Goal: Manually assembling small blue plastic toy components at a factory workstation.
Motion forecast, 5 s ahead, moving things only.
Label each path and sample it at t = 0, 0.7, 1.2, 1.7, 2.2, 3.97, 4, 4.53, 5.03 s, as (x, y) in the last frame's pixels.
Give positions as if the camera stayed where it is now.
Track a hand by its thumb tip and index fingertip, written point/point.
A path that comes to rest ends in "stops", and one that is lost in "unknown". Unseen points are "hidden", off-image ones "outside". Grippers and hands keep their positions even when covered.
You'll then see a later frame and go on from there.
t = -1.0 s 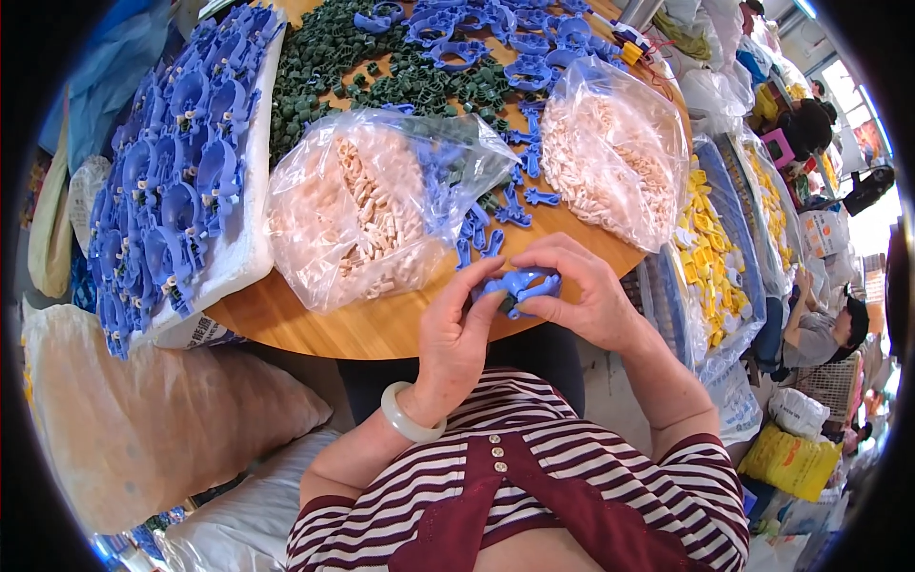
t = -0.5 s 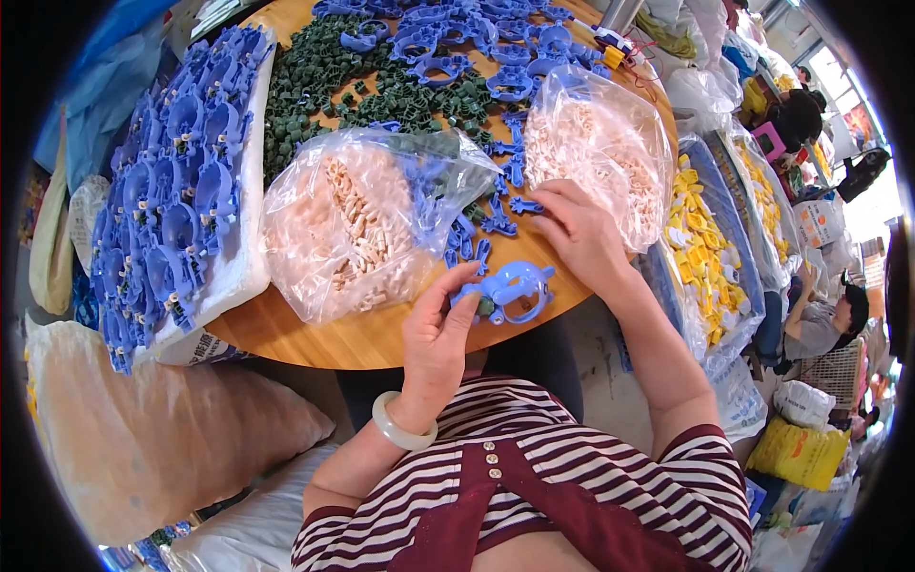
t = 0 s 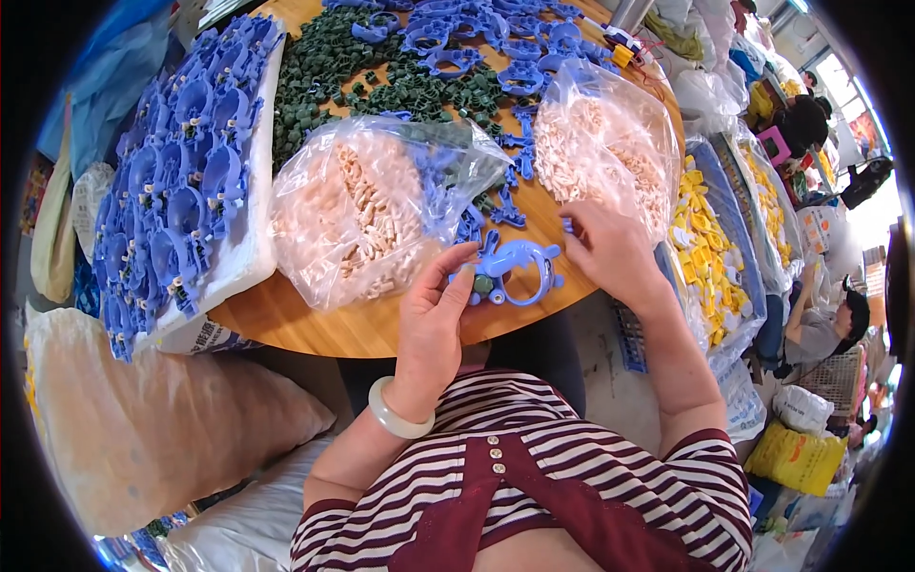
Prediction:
small blue plastic toy limb: (568, 226) (528, 298) (521, 297) (519, 300) (521, 297) stops
left hand: (467, 271)/(477, 247) (470, 276)/(467, 240) (472, 285)/(465, 243) (475, 289)/(465, 246) (478, 290)/(467, 249) (491, 290)/(485, 248) (491, 289)/(485, 247) (485, 277)/(480, 239) (492, 280)/(485, 240)
right hand: (576, 232)/(570, 216) (543, 303)/(539, 284) (536, 307)/(536, 289) (533, 309)/(534, 291) (531, 302)/(535, 284) (518, 308)/(556, 237) (517, 308)/(555, 238) (539, 298)/(568, 232) (534, 302)/(539, 284)

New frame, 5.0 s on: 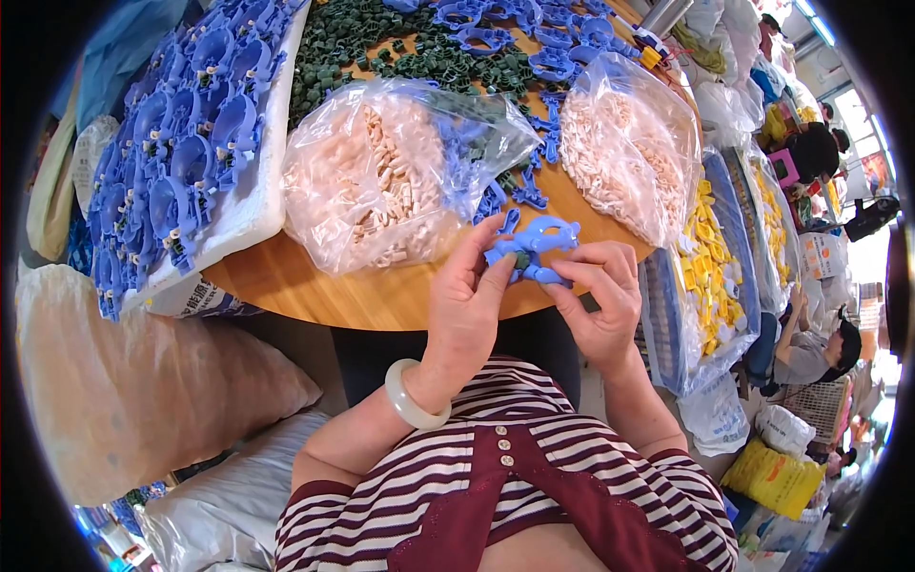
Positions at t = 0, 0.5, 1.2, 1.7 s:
right hand: (549, 285)/(557, 267) (550, 289)/(560, 272) (552, 281)/(549, 242) (562, 282)/(567, 231)

